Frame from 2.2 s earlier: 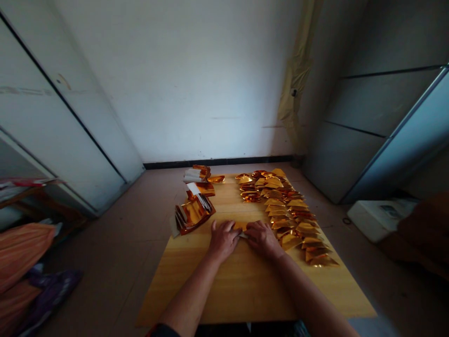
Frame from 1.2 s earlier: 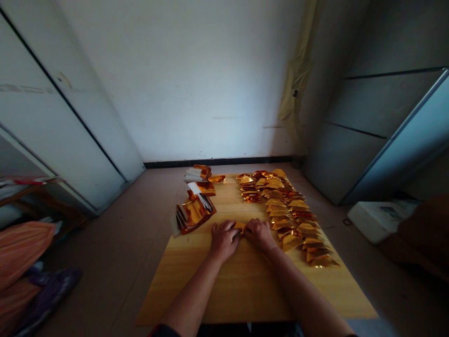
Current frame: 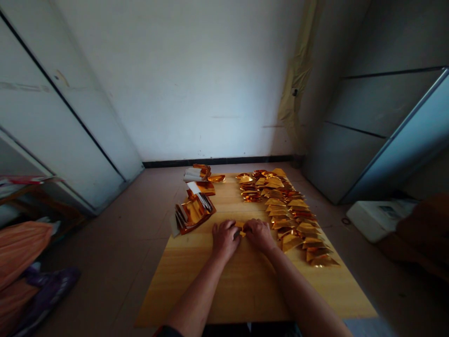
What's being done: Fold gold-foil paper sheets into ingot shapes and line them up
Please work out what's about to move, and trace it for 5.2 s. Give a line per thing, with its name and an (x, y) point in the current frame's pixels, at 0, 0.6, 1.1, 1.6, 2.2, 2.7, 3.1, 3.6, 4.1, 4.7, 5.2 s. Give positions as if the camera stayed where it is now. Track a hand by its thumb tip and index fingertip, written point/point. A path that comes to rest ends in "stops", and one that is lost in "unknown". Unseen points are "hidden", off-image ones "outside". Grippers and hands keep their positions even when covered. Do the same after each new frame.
left hand: (238, 236)/(241, 230) (234, 230)/(239, 228) (231, 238)/(238, 233) (237, 237)/(238, 235) (235, 235)/(239, 232) (236, 232)/(238, 234) (233, 232)/(237, 234) (231, 239)/(238, 235) (228, 241)/(238, 235) stops
right hand: (249, 231)/(245, 231) (245, 234)/(242, 234) (244, 236)/(240, 238) (243, 236)/(240, 236) (244, 233)/(238, 233) (245, 233)/(238, 233) (243, 233)/(237, 233) (242, 233)/(238, 234) (240, 229)/(240, 230) (240, 226)/(241, 225) (240, 225)/(240, 224)

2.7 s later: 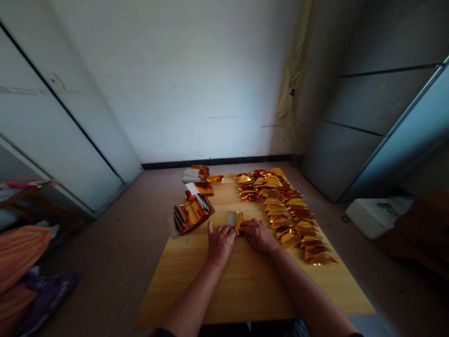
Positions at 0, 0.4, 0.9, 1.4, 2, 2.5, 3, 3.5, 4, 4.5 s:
left hand: (234, 233)/(237, 235) (232, 232)/(236, 234) (230, 239)/(237, 235) (227, 242)/(237, 236) (227, 244)/(235, 235) (228, 242)/(235, 237) (228, 244)/(237, 235) (229, 244)/(236, 237) (231, 243)/(237, 237) (233, 241)/(236, 238)
right hand: (244, 233)/(237, 233) (242, 233)/(236, 233) (241, 233)/(236, 234) (239, 229)/(239, 231) (239, 226)/(240, 225) (239, 225)/(239, 224) (238, 225)/(238, 225) (239, 226)/(238, 224) (242, 225)/(240, 226) (243, 225)/(238, 224)

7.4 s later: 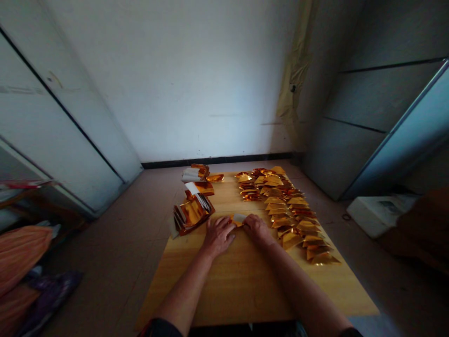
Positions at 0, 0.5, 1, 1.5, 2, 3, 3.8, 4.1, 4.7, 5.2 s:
left hand: (232, 234)/(237, 226) (232, 235)/(236, 229) (232, 235)/(236, 229) (234, 237)/(238, 228) (234, 237)/(238, 228) (235, 226)/(237, 226) (233, 224)/(238, 222) (230, 224)/(235, 223) (228, 223)/(233, 218) (229, 224)/(237, 224)
right hand: (245, 225)/(243, 226) (245, 222)/(245, 226) (242, 221)/(244, 221) (242, 222)/(244, 222) (248, 221)/(245, 222) (248, 223)/(244, 223) (241, 232)/(240, 233) (240, 232)/(238, 234) (241, 222)/(242, 221) (245, 236)/(241, 234)

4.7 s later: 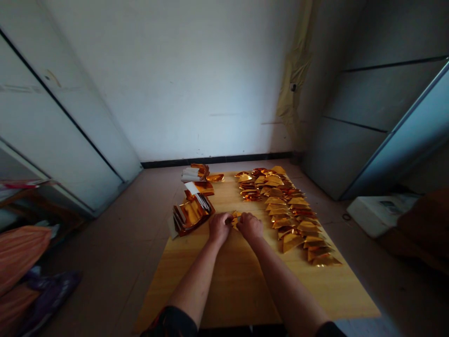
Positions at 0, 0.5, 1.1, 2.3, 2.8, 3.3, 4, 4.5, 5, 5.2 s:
left hand: (228, 223)/(233, 218) (229, 224)/(237, 224) (232, 227)/(236, 223) (233, 230)/(235, 230) (235, 230)/(235, 230) stops
right hand: (241, 222)/(242, 221) (245, 236)/(241, 234) (244, 230)/(242, 232) (240, 224)/(240, 225) (239, 224)/(239, 224) (243, 223)/(240, 223) (248, 224)/(242, 221) (244, 224)/(243, 220) (243, 227)/(235, 223) (244, 232)/(236, 227)

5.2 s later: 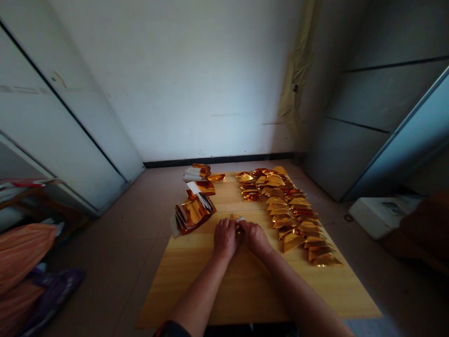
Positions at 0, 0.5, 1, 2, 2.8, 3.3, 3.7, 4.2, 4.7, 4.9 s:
left hand: (238, 231)/(236, 226) (232, 232)/(238, 227) (235, 229)/(237, 223) (229, 221)/(233, 214) (230, 218)/(233, 218) (231, 218)/(233, 217) (232, 219)/(234, 218) (234, 221)/(238, 218) (232, 221)/(238, 217) (230, 222)/(238, 217)
right hand: (244, 232)/(237, 227) (245, 234)/(243, 235) (247, 234)/(245, 230) (248, 220)/(245, 218) (248, 219)/(247, 220) (248, 219)/(248, 220) (248, 219)/(249, 220) (250, 219)/(247, 220) (245, 217)/(243, 218) (243, 219)/(243, 218)

